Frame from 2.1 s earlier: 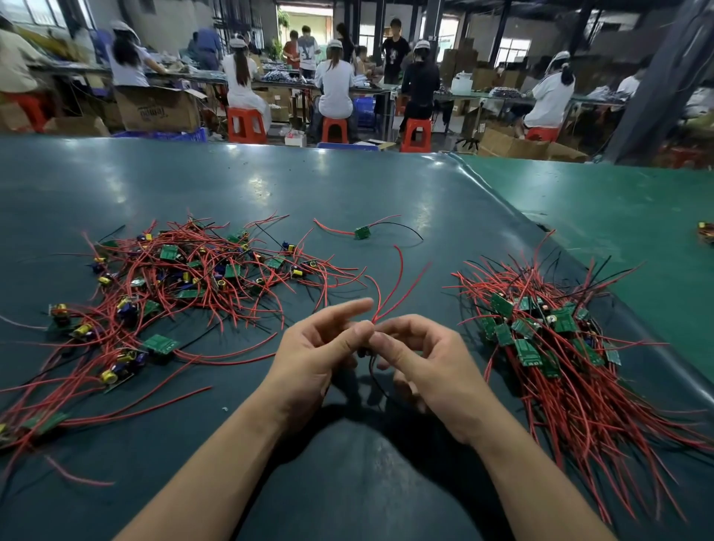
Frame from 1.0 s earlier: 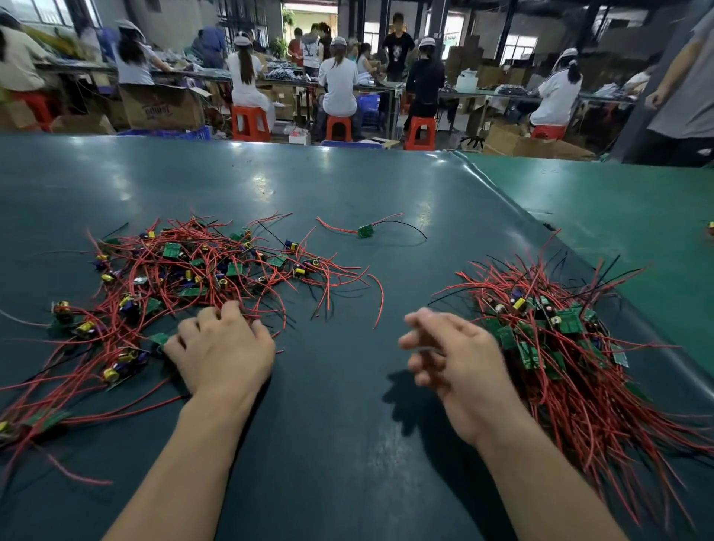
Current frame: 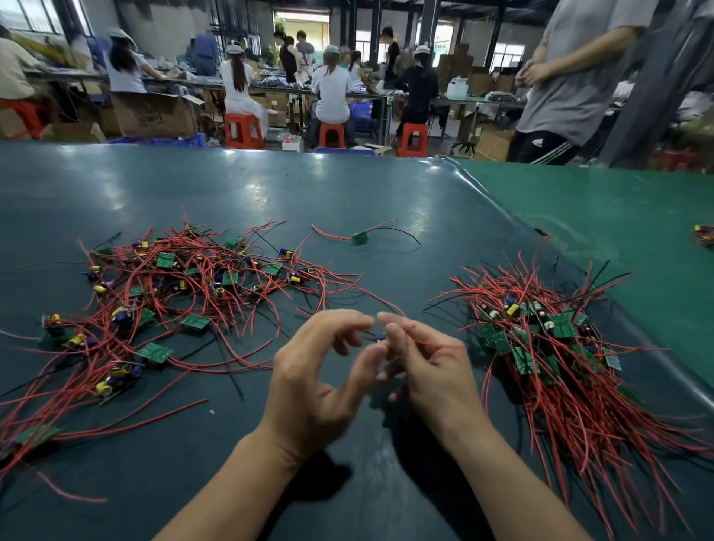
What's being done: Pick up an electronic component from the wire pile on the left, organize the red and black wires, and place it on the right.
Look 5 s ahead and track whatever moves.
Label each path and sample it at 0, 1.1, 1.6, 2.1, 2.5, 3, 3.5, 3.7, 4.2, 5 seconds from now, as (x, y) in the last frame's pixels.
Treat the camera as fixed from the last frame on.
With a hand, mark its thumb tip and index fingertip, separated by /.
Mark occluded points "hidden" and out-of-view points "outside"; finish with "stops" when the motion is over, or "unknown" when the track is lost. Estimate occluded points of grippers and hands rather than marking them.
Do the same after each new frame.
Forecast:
small green circuit board with red and black wires: (380, 338) (377, 328) (373, 356) (387, 378) (384, 398) (358, 386) (366, 328) (372, 330) (376, 338) (346, 314)
left hand: (375, 337)/(374, 326) (370, 343)/(365, 325) (372, 336)/(377, 328) (392, 356)/(390, 379) (400, 381)/(367, 397) (370, 381)/(363, 392) (372, 348)/(381, 316) (388, 355)/(385, 318) (384, 356)/(371, 334) (358, 338)/(350, 322)
right hand: (387, 326)/(375, 318) (390, 330)/(384, 328) (384, 330)/(368, 343) (381, 344)/(376, 352) (407, 320)/(402, 338) (430, 312)/(423, 315) (395, 323)/(379, 332) (394, 321)/(382, 327) (392, 322)/(382, 331) (494, 307)/(468, 305)

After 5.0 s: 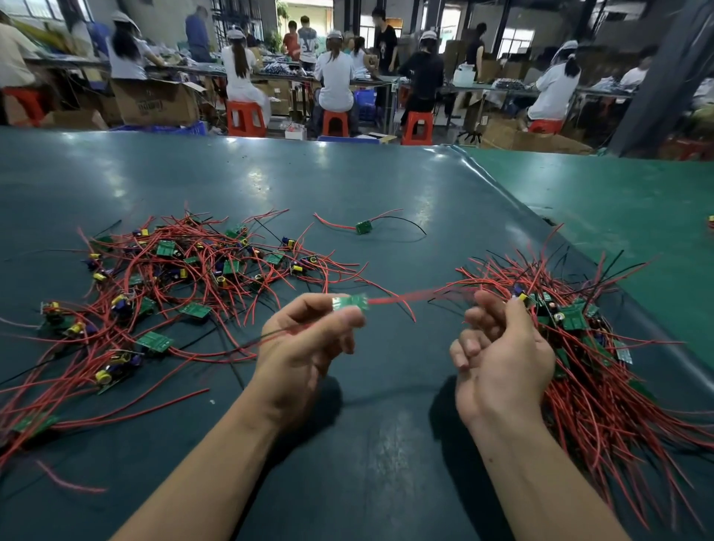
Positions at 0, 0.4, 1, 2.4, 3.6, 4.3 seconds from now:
small green circuit board with red and black wires: (350, 303) (361, 320) (503, 285) (598, 342) stops
small green circuit board with red and black wires: (196, 311) (196, 311) (196, 311) (222, 295) (390, 321) (346, 305)
left hand: (363, 327)/(355, 311) (361, 316)/(349, 331) (345, 282)/(358, 337) (242, 296)/(217, 269) (367, 319)/(372, 316) (329, 298)/(324, 303)
right hand: (503, 297)/(476, 295) (347, 349)/(354, 323) (518, 277)/(479, 315) (421, 294)/(408, 330) (417, 303)/(408, 311) (420, 304)/(410, 300)

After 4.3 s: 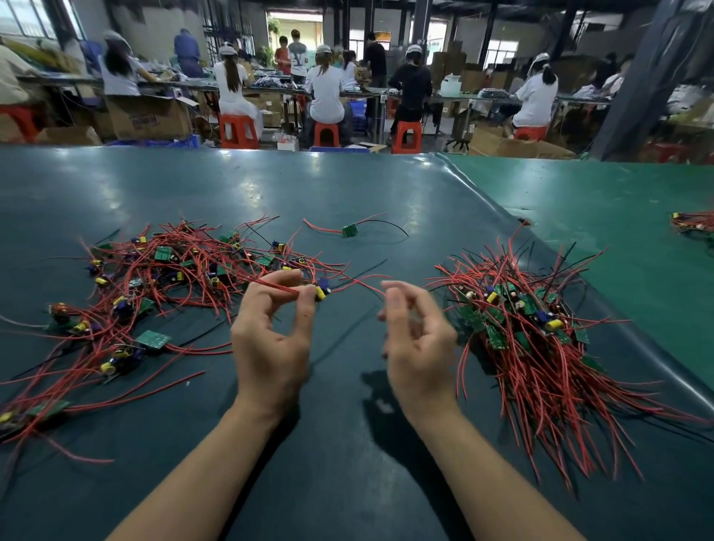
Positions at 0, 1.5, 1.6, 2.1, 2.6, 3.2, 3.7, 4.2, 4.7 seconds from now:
small green circuit board with red and black wires: (320, 290) (301, 291) (336, 307) (468, 261) (504, 293) stops
small green circuit board with red and black wires: hidden hidden hidden hidden hidden (303, 296) (335, 313) (343, 316) (357, 315)
left hand: (309, 288)/(304, 293) (310, 293)/(301, 270) (336, 306)/(339, 282) (343, 313)/(324, 272) (241, 313)/(235, 307) (301, 300)/(305, 282) (386, 355)/(378, 356) (339, 299)/(342, 303) (364, 329)/(363, 310)
right hand: (388, 291)/(381, 288) (399, 284)/(386, 309) (345, 320)/(340, 338) (470, 268)/(451, 288) (423, 283)/(396, 311) (363, 321)/(361, 321) (373, 304)/(368, 308) (386, 302)/(379, 304) (368, 306)/(364, 316)

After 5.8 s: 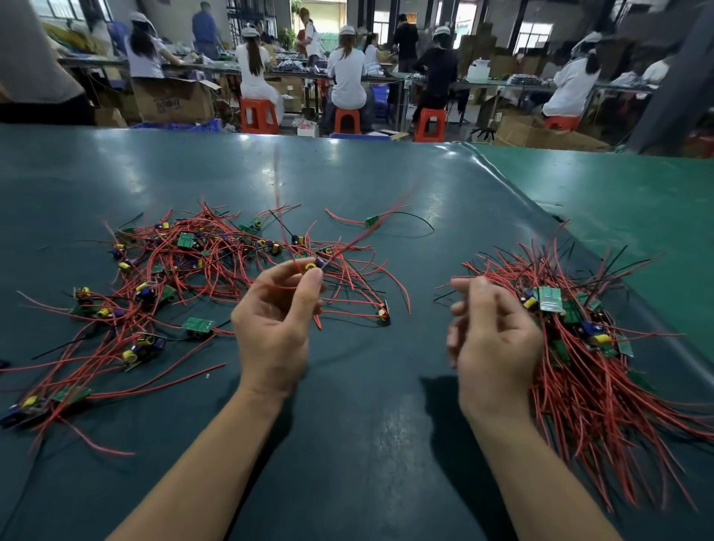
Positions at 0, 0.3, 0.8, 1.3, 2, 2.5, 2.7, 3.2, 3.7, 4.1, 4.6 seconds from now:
small green circuit board with red and black wires: (314, 268) (321, 293) (365, 360) (378, 355) (388, 350) (364, 353) (346, 319) (531, 285) (555, 303) stops
left hand: (313, 271)/(309, 262) (311, 267)/(318, 272) (383, 315)/(387, 342) (384, 303)/(401, 351) (389, 335)/(392, 342) (380, 336)/(377, 349) (367, 308)/(371, 308) (358, 314)/(361, 311) (392, 338)/(376, 318) (381, 324)/(381, 317) (401, 325)/(386, 315)
right hand: (482, 280)/(458, 288) (455, 296)/(446, 291) (388, 321)/(368, 325) (390, 317)/(381, 331) (387, 322)/(380, 328) (463, 286)/(452, 292) (450, 282)/(433, 313) (508, 266)/(487, 287) (453, 291)/(440, 296) (401, 306)/(383, 328) (398, 309)/(384, 314)

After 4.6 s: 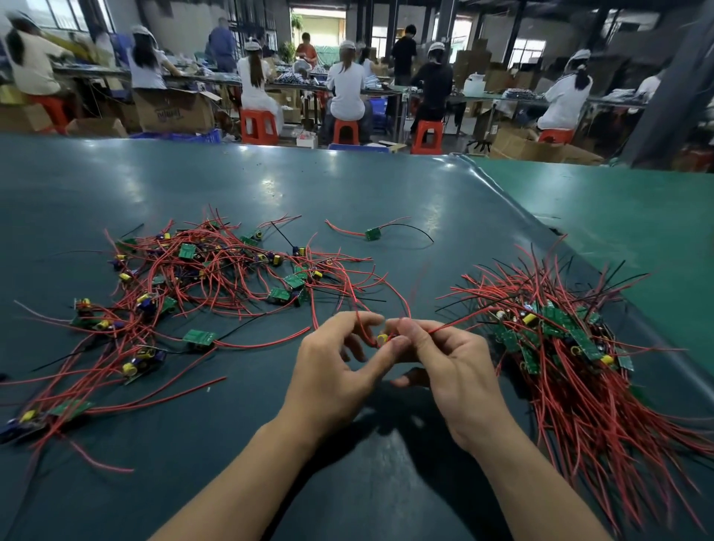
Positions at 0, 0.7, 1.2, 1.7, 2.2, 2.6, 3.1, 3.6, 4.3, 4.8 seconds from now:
small green circuit board with red and black wires: (384, 339) (390, 327) (389, 333) (368, 323) (328, 300) (359, 358) (378, 369) (362, 392) (317, 362) (359, 372)
left hand: (404, 339)/(388, 329) (376, 322)/(384, 310) (395, 348)/(390, 327) (378, 334)/(369, 312) (321, 287)/(324, 289) (368, 312)/(380, 341) (397, 350)/(404, 363) (405, 379)/(378, 382) (354, 338)/(346, 352) (385, 358)/(388, 324)
right hand: (401, 323)/(387, 327) (401, 328)/(395, 324) (415, 313)/(411, 324) (490, 287)/(472, 300) (494, 290)/(473, 308) (396, 322)/(368, 344) (393, 330)/(383, 335) (421, 316)/(410, 323) (482, 295)/(456, 305) (365, 359)/(365, 366)

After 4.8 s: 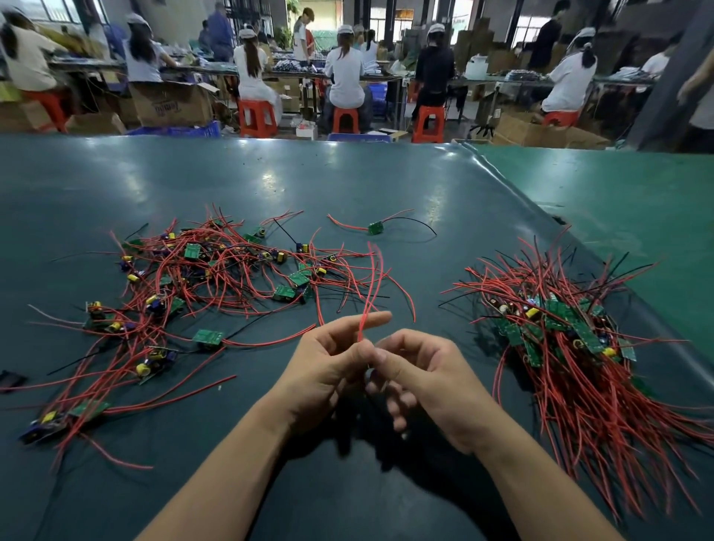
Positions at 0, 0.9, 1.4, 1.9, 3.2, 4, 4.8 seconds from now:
small green circuit board with red and black wires: (366, 368) (493, 267) (635, 360) stops
small green circuit board with red and black wires: (207, 337) (207, 337) (207, 337) (236, 321) (382, 335) (377, 352) (374, 354)
left hand: (390, 356)/(393, 320) (306, 295)/(337, 304) (312, 300)/(323, 318) (225, 334)/(230, 305) (390, 351)/(381, 320) (382, 371)/(372, 347) (372, 371)/(347, 361)
right hand: (371, 357)/(371, 363) (487, 274)/(507, 265) (394, 336)/(391, 339) (400, 336)/(393, 343) (398, 334)/(389, 336) (393, 340)/(378, 354) (451, 312)/(427, 332)

